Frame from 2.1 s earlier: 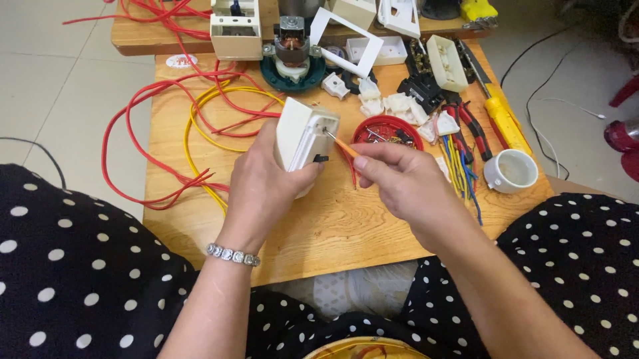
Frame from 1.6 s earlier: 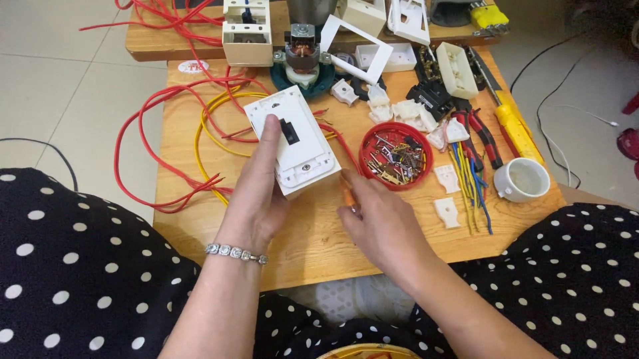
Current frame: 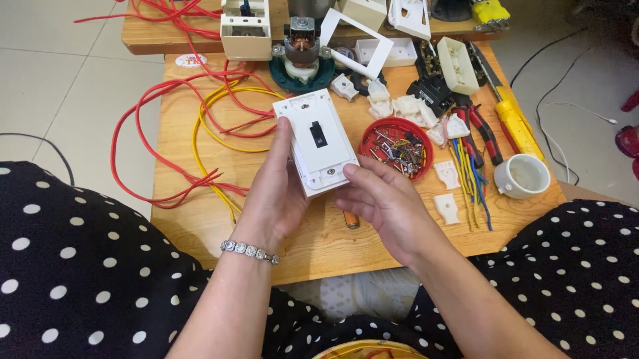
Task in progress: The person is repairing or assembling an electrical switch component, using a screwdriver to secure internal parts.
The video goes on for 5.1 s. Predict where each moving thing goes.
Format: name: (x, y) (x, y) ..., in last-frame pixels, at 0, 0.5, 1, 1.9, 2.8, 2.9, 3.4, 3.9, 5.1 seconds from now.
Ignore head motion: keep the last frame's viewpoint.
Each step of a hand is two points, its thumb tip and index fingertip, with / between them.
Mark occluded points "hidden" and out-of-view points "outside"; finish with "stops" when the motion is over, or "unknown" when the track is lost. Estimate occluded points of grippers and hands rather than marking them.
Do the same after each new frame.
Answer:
white switch box with black toggle: (316, 142) (325, 148) (372, 124) (344, 143) (362, 149) stops
left hand: (280, 105)/(310, 122) (279, 106)/(322, 124) (270, 115)/(307, 118) (329, 149)/(332, 128) (358, 180)/(344, 117) (358, 181)/(343, 115) (358, 179)/(345, 117) (357, 179)/(348, 123) (356, 177)/(348, 122)
right hand: (349, 167)/(345, 161) (329, 166)/(359, 129) (420, 132)/(365, 123) (386, 158)/(341, 156) (377, 165)/(347, 157) stops

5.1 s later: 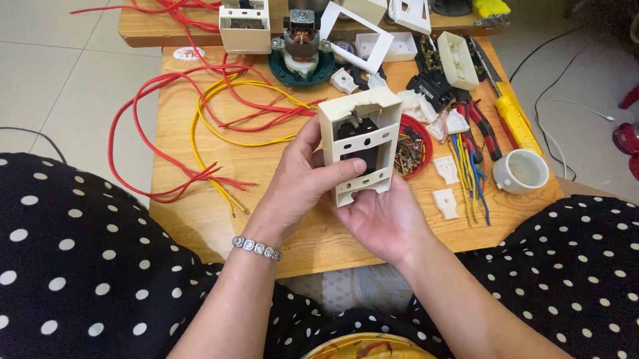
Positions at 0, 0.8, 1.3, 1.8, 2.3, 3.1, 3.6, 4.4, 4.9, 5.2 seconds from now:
white switch box with black toggle: (360, 145) (329, 141) (324, 137) (324, 138) (328, 142) (342, 152) (339, 155) (342, 156) (348, 136) (347, 138)
left hand: (357, 172)/(349, 116) (319, 140)/(324, 131) (317, 131)/(322, 127) (320, 130)/(316, 123) (315, 126)/(321, 126) (329, 117)/(318, 116) (345, 136)/(326, 114) (349, 145)/(327, 125) (350, 152)/(325, 93) (350, 151)/(325, 93)
right hand: (375, 161)/(345, 156) (370, 153)/(323, 168) (369, 150)/(321, 163) (367, 151)/(321, 164) (364, 151)/(336, 151) (347, 152)/(343, 148) (344, 154)/(341, 145) (347, 156)/(341, 154) (355, 157)/(360, 117) (352, 159)/(357, 119)

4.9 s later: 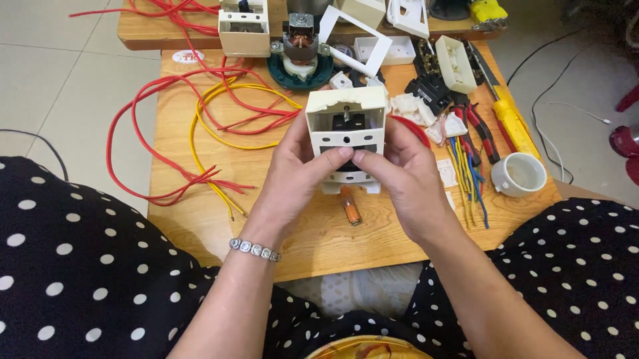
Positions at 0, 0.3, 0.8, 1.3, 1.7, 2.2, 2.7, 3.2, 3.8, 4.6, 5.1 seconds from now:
white switch box with black toggle: (347, 138) (347, 140) (342, 148) (355, 136) (360, 142) (357, 141) (357, 144) (346, 147) (310, 145) (310, 145) (318, 154)
small orange screwdriver: (348, 203) (348, 203) (348, 203) (348, 203) (348, 203) (348, 203) (348, 203) (348, 203) (348, 203) (404, 157) (391, 158)
left hand: (349, 154)/(325, 95) (349, 153)/(325, 95) (344, 139)/(327, 107) (366, 174)/(341, 109) (367, 181)/(351, 114) (364, 178)/(345, 116) (364, 176)/(345, 120) (349, 144)/(314, 98) (278, 108)/(313, 122) (329, 148)/(290, 102) (340, 153)/(307, 119)
right hand: (354, 158)/(359, 119) (351, 160)/(357, 121) (346, 160)/(352, 127) (353, 172)/(361, 127) (360, 172)/(363, 126) (358, 174)/(364, 124) (353, 178)/(359, 135) (349, 160)/(363, 125) (354, 179)/(359, 175) (387, 167)/(376, 155) (384, 171)/(376, 154)

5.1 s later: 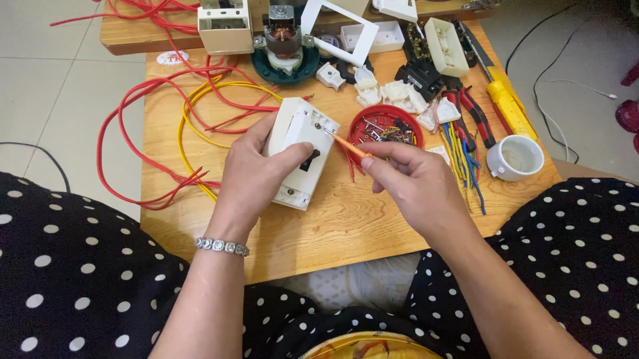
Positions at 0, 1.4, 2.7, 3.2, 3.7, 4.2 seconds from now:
small orange screwdriver: (359, 154) (360, 157) (361, 166) stops
left hand: (320, 150)/(288, 117) (312, 155)/(285, 112) (316, 168)/(299, 117) (310, 173)/(298, 122) (307, 169)/(291, 115) (307, 168)/(291, 114)
right hand: (367, 166)/(359, 149) (374, 159)/(363, 151) (375, 174)/(362, 160) (367, 185)/(356, 159) (363, 178)/(367, 155) (359, 184)/(355, 168)

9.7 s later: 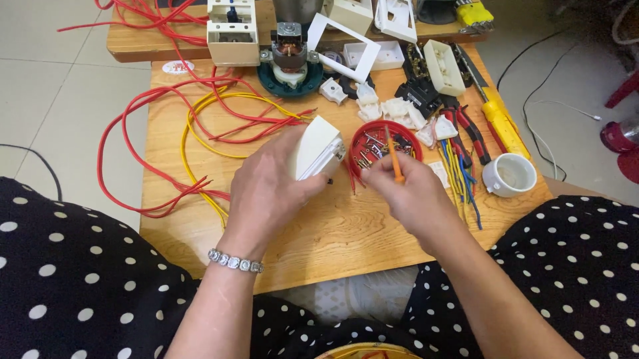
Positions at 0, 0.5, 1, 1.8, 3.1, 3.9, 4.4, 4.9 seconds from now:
white switch box with black toggle: (318, 154) (326, 156) (328, 154) (329, 155) (327, 153) (333, 157) stops
small orange screwdriver: (396, 168) (382, 149) (389, 161) (388, 162) (386, 162) (392, 164) (387, 168) (386, 170)
left hand: (324, 178)/(309, 130) (336, 183)/(319, 132) (337, 181)/(320, 128) (341, 183)/(322, 129) (336, 180)/(320, 128) (343, 185)/(327, 131) (342, 182)/(327, 127) (341, 181)/(326, 125)
right hand: (367, 176)/(370, 180) (354, 164)/(354, 166) (354, 157)/(354, 158) (352, 161)/(354, 165) (351, 160)/(351, 164) (354, 162)/(358, 162) (354, 166)/(356, 169) (362, 155)/(356, 170)

